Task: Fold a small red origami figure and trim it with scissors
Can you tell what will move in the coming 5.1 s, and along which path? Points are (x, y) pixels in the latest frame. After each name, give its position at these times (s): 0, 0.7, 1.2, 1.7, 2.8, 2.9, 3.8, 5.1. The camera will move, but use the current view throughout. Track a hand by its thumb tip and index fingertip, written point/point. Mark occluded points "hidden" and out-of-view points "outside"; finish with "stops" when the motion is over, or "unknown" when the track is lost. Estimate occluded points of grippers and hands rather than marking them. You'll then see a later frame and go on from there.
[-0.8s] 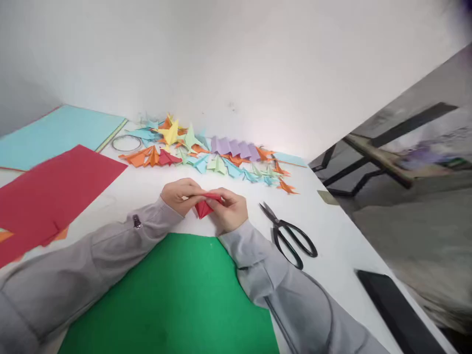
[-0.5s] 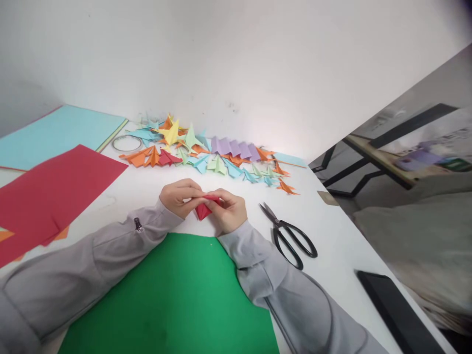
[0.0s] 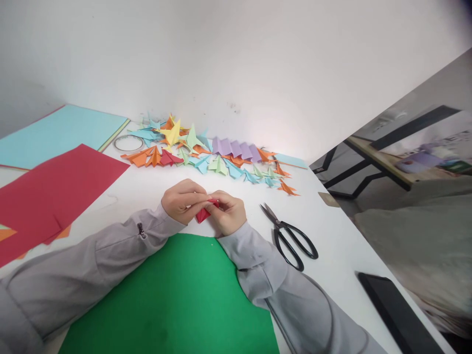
small red origami figure: (204, 210) (199, 210) (201, 210) (202, 212) (200, 210) (202, 212) (206, 192) (201, 196)
left hand: (208, 201)/(214, 202) (213, 205)/(216, 209) (216, 210)/(220, 203) (212, 204)/(221, 204) (211, 205)/(219, 201) (210, 202)/(217, 203) (207, 188)/(204, 185) (205, 189)/(202, 185)
right hand: (204, 202)/(202, 202) (205, 205)/(200, 206) (201, 205)/(200, 205) (203, 204)/(200, 200) (202, 203)/(200, 201) (202, 204)/(200, 202) (215, 190)/(209, 190) (207, 195)/(205, 195)

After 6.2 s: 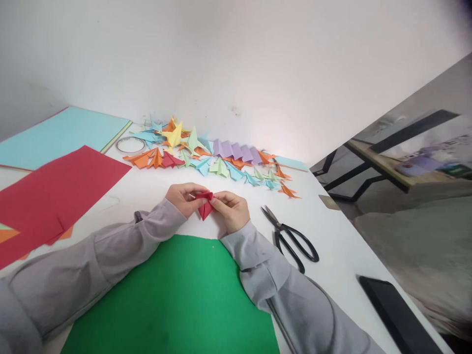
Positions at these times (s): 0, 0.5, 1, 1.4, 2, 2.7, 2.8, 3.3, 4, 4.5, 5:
small red origami figure: (204, 204) (207, 213) (211, 212) (210, 207) (204, 205) (203, 204) (203, 204) (207, 208) (208, 211) (210, 214) (210, 215)
left hand: (207, 199)/(209, 192) (205, 204)/(213, 208) (208, 201)/(214, 204) (205, 192)/(208, 184) (214, 197)/(213, 196) (211, 191)/(211, 191) (210, 188)/(209, 190) (202, 196)/(206, 192) (203, 197)/(204, 193) (201, 199)/(202, 196) (202, 205)/(201, 196)
right hand: (208, 198)/(210, 199) (209, 205)/(207, 203) (214, 206)/(212, 204) (215, 201)/(213, 200) (206, 201)/(208, 201) (205, 201)/(207, 200) (205, 201)/(206, 200) (208, 201)/(210, 201) (208, 207)/(207, 202) stops

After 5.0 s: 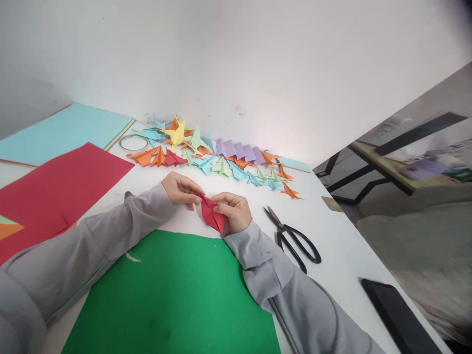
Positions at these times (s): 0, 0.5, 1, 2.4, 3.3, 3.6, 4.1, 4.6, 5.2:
small red origami figure: (212, 213) (211, 213) (209, 212) (209, 210) (205, 207) (204, 205) (204, 203) (206, 202) (206, 199)
left hand: (205, 203)/(204, 195) (203, 190)/(200, 195) (211, 202)/(206, 198) (210, 194)/(206, 196) (207, 185)/(202, 193) (213, 197)/(206, 197) (213, 197)/(208, 195) (215, 200)/(207, 198) (212, 191)/(205, 199)
right hand: (213, 208)/(210, 202) (212, 209)/(209, 203) (208, 206)/(208, 201) (208, 199)/(207, 199) (205, 203)/(206, 199) (205, 203)/(208, 198) (204, 207)/(210, 193) (206, 204)/(207, 192) (195, 221)/(200, 194)

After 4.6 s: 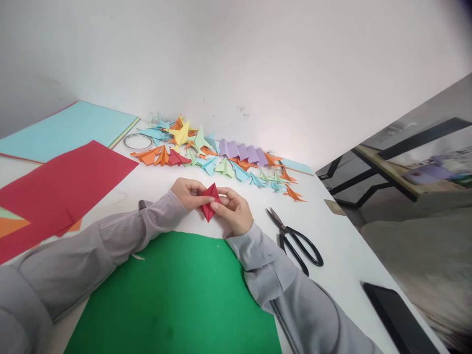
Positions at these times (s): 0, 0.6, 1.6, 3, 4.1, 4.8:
left hand: (219, 201)/(211, 198) (216, 192)/(208, 199) (220, 202)/(215, 199) (210, 180)/(206, 188) (211, 187)/(217, 190) (216, 194)/(210, 186)
right hand: (210, 204)/(211, 192) (199, 221)/(203, 194) (201, 211)/(203, 195) (197, 221)/(203, 212) (215, 195)/(213, 197) (215, 193)/(216, 199)

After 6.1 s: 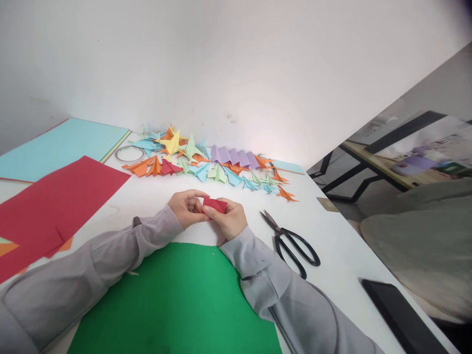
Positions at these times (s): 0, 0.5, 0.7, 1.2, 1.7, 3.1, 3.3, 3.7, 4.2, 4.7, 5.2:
small red origami figure: (215, 206) (211, 201) (212, 201) (212, 202) (217, 210) (217, 192) (210, 195) (206, 193) (211, 202) (211, 205) (207, 208)
left hand: (212, 219)/(210, 199) (210, 209)/(206, 192) (212, 213)/(207, 194) (215, 213)/(206, 196) (215, 224)/(211, 202) (206, 192)/(199, 192) (208, 190)/(205, 199) (203, 206)/(207, 189) (207, 202)/(210, 194) (209, 207)/(209, 193) (210, 202)/(203, 198)
right hand: (202, 207)/(213, 214) (207, 203)/(208, 211) (208, 202)/(209, 214) (219, 193)/(212, 212) (207, 203)/(213, 210) (222, 193)/(217, 206) (213, 199)/(212, 209) (209, 203)/(212, 186) (216, 200)/(214, 197) (216, 201)/(212, 198) (212, 203)/(207, 198)

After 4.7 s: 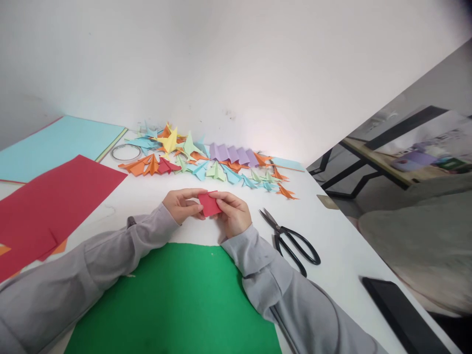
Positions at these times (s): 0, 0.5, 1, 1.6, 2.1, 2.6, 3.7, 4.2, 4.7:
left hand: (207, 206)/(207, 191) (208, 201)/(201, 197) (210, 208)/(197, 200) (196, 205)/(208, 196) (203, 203)/(206, 199) (201, 206)/(204, 192) (203, 205)/(202, 202) (202, 207)/(200, 204) (203, 196)/(204, 194)
right hand: (215, 200)/(210, 196) (210, 202)/(206, 196) (209, 202)/(209, 201) (206, 208)/(207, 199) (207, 205)/(207, 202) (208, 207)/(208, 200) (206, 204)/(208, 198) (206, 207)/(207, 198) (209, 202)/(213, 194)

